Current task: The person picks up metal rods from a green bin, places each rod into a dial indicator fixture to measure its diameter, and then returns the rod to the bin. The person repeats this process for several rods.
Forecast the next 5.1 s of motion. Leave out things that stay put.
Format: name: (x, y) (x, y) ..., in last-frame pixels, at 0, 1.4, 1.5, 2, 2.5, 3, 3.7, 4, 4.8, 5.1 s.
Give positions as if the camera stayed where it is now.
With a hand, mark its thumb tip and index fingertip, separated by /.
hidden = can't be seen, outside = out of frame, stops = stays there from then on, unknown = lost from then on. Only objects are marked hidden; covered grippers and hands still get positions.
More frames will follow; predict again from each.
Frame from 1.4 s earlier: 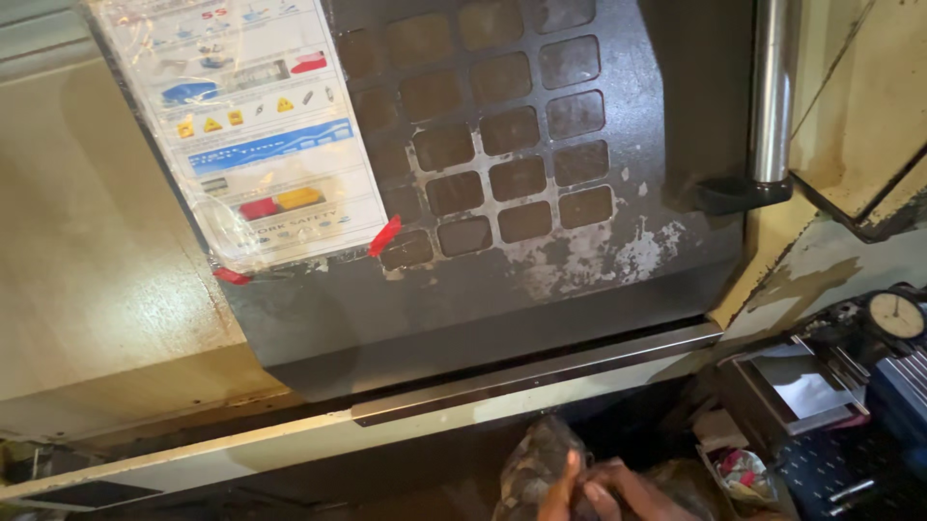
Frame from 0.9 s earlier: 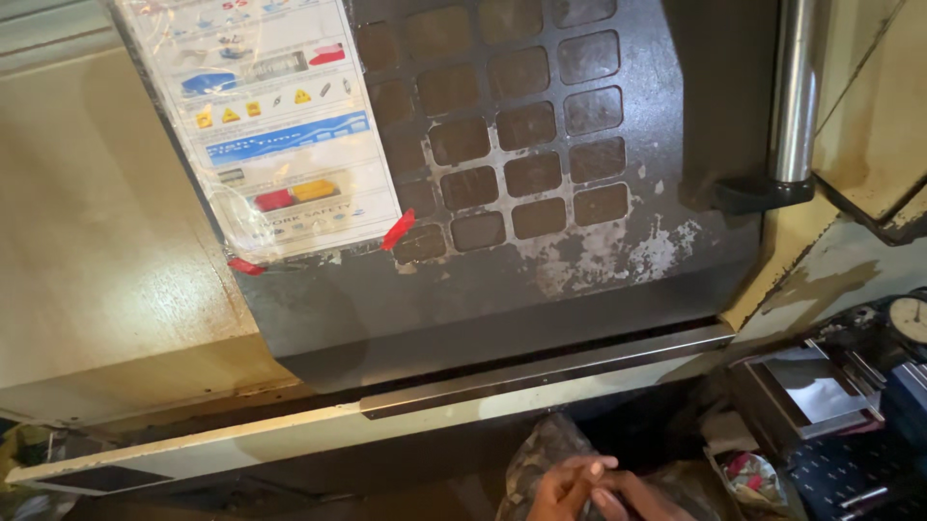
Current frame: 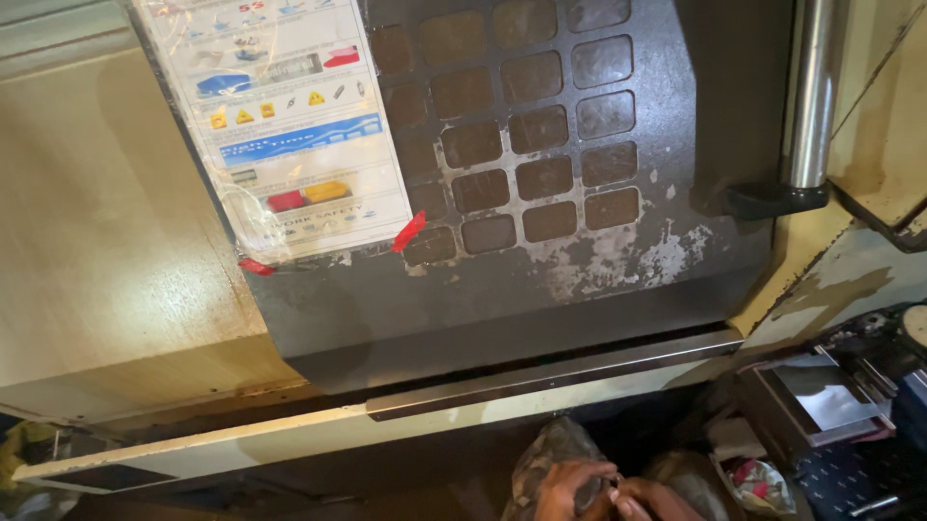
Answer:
steel rod: (610, 483) hidden hidden (571, 407) (597, 364) (588, 331) (601, 275) (600, 278) (612, 288) (617, 286)
left hand: (605, 494)/(605, 473) (576, 379)/(589, 362) (574, 389)/(584, 376) (546, 374)/(553, 379) (562, 340)/(573, 337) (518, 301)/(546, 304) (526, 257)/(549, 256) (532, 258)/(555, 256) (546, 267)/(562, 266) (551, 275)/(562, 269)
right hand: (621, 493)/(624, 485) (574, 406)/(574, 388) (568, 411)/(568, 391) (578, 412)/(582, 392) (634, 354)/(607, 367) (604, 320)/(577, 330) (638, 274)/(615, 278) (642, 277)/(618, 283) (635, 296)/(623, 284) (649, 291)/(630, 284)

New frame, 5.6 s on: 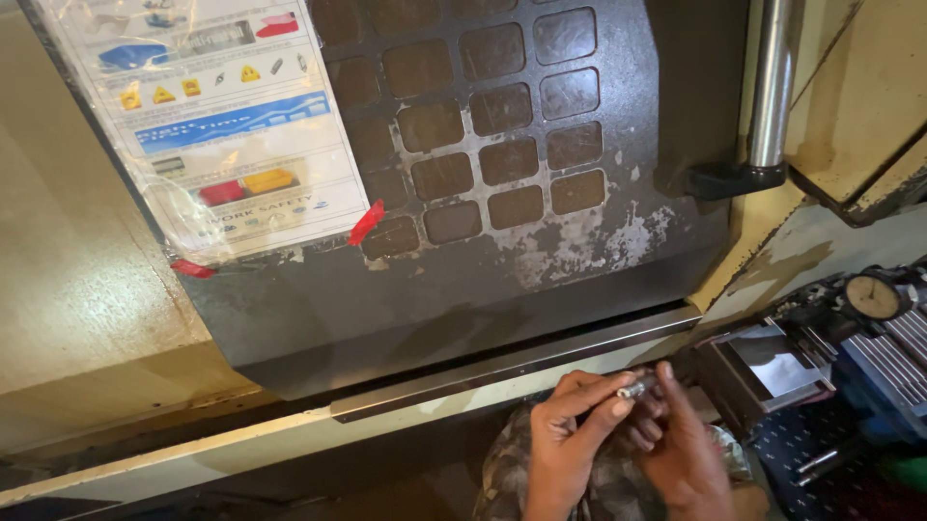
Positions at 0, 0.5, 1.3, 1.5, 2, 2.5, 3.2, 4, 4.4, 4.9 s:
steel rod: (637, 388) (648, 385) (657, 382) (634, 373) (642, 358) (649, 345) (645, 361) (622, 363) (620, 357) (640, 371)
left hand: (623, 404)/(625, 376) (585, 385)/(593, 361) (616, 379)/(623, 355) (632, 377)/(635, 359) (594, 364)/(606, 356) (591, 357)/(599, 354) (581, 335)/(589, 329) (570, 334)/(577, 332) (573, 322)/(574, 332) (595, 329)/(601, 339)
right hand: (670, 371)/(644, 386) (675, 382)/(647, 392) (682, 355)/(644, 362) (642, 349)/(612, 347) (601, 358)/(605, 361) (661, 322)/(638, 335) (654, 345)/(628, 355) (632, 352)/(625, 352) (627, 361)/(613, 352) (641, 348)/(609, 355)

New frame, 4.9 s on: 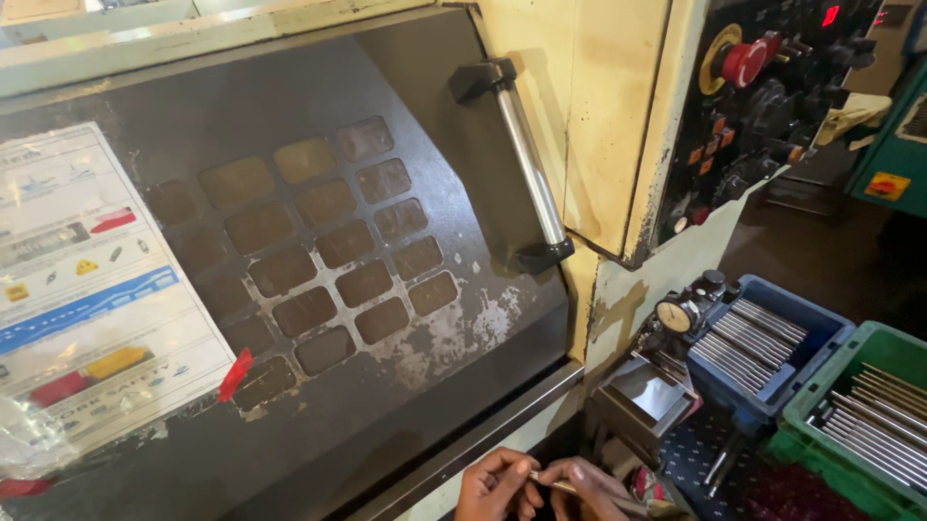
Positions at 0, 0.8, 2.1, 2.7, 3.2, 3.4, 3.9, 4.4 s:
gray sliding machine door: (345, 243) (345, 243) (327, 239) (119, 331) (197, 391) (174, 397) (173, 392) (168, 384)
steel rod: (582, 492) (605, 450) (601, 332) (499, 373) (593, 363) (550, 351) (448, 310) (434, 284)
left hand: (524, 461)/(534, 469) (531, 423)/(545, 420) (543, 189)/(531, 194) (386, 271)/(377, 276) (407, 318)/(371, 318) (351, 273)/(311, 274) (331, 248)/(310, 260) (335, 250)/(314, 264)
right hand: (574, 465)/(548, 482) (610, 434)/(576, 441) (593, 326)/(572, 314) (507, 359)/(485, 350) (567, 351)/(539, 349) (538, 334)/(502, 347) (426, 290)/(415, 300) (448, 256)/(428, 270)

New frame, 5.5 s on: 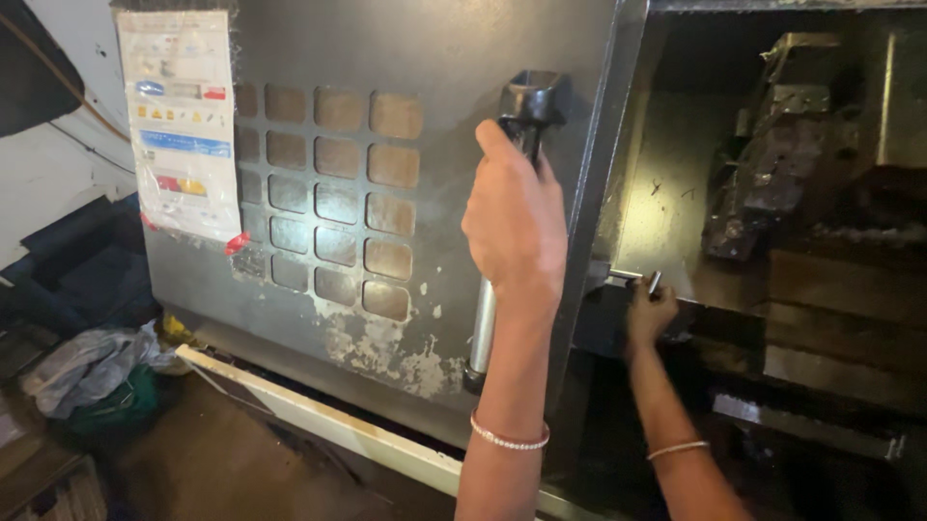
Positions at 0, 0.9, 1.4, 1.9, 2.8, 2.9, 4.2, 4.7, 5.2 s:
gray sliding machine door: (336, 203) (336, 203) (336, 203) (336, 203) (338, 202) (335, 216) outside (650, 145) (570, 109)
steel rod: (652, 285) (664, 282) (665, 282) (624, 273) (628, 281) (628, 281) hidden hidden hidden
steel rod: (623, 275) (627, 270) (629, 268) (629, 319) (602, 428) outside hidden hidden hidden
left hand: (539, 151)/(503, 153) (534, 146)/(493, 149) (539, 140)/(499, 149) (536, 146)/(498, 150) (535, 209)/(497, 191) (540, 300)/(518, 270) unknown
right hand: (639, 268)/(644, 273) (636, 268)/(640, 269) (634, 270)/(640, 271) (635, 257)/(633, 266) (600, 374)/(597, 379) (629, 455)/(626, 451) unknown

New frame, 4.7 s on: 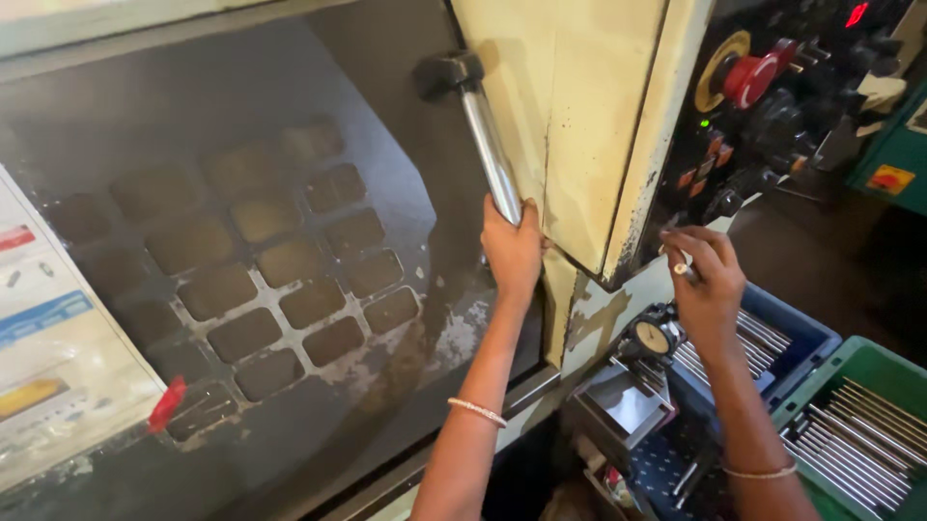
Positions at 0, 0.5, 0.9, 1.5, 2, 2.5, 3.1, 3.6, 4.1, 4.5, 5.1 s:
gray sliding machine door: (290, 262) (222, 269) stops
steel rod: (681, 263) (628, 275) (546, 400) (604, 386) (608, 406) (614, 384) (615, 377) (607, 403) (615, 386) (619, 380) (623, 382)
left hand: (532, 200)/(517, 196) (486, 199)/(470, 193) (488, 229)/(444, 199) (494, 223)/(446, 197) (505, 228)/(457, 200) stops
right hand: (676, 251)/(675, 238) (620, 273)/(620, 247) (546, 404)/(545, 389) (591, 406)/(594, 393) (594, 424)/(596, 411) (601, 404)/(605, 397) (603, 395)/(608, 387) (593, 422)/(596, 412) (601, 407)/(605, 400) (604, 396)/(611, 394) (609, 392)/(614, 387)

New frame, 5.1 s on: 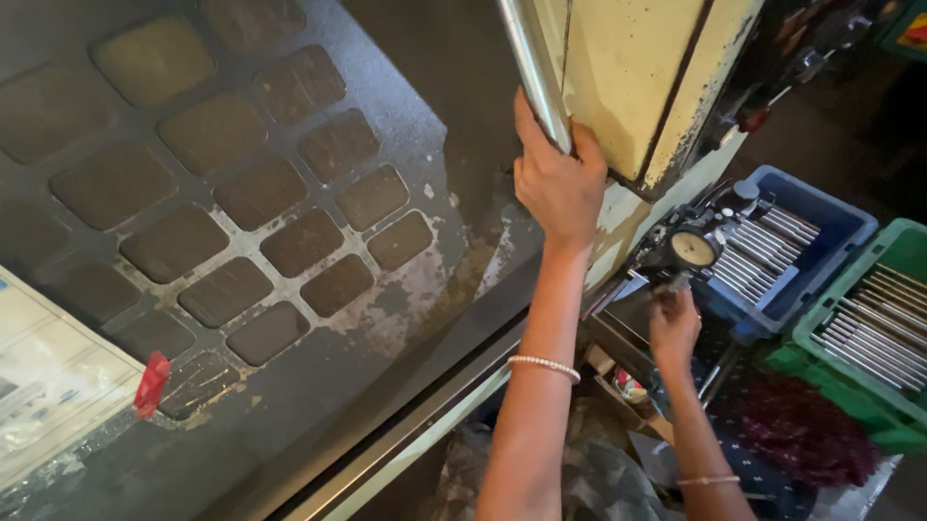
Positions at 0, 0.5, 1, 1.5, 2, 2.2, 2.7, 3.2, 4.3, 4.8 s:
steel rod: (675, 285) (675, 282) (676, 310) (577, 442) (662, 410) (680, 436) (632, 475) (588, 497) (588, 461) (598, 496)
small brass-colored snap gauge: hidden hidden hidden hidden (642, 455) (628, 461) (611, 472) (572, 505) (573, 464) (580, 498)
left hand: (575, 124)/(521, 86) (570, 127)/(513, 89) (573, 226)/(521, 198) (548, 394)/(568, 388) (610, 429)/(628, 445) (603, 431)/(627, 450) (586, 437)/(611, 447) (564, 470)/(574, 485) (564, 429)/(576, 444) (574, 464)/(583, 462)
right hand: (659, 295)/(665, 290) (666, 283)/(680, 279) (671, 325)/(682, 315) (584, 455)/(591, 430) (653, 428)/(641, 434) (698, 444)/(665, 446) (647, 497)/(643, 468) (602, 518)/(602, 496) (590, 497)/(590, 463) (584, 519)/(573, 492)

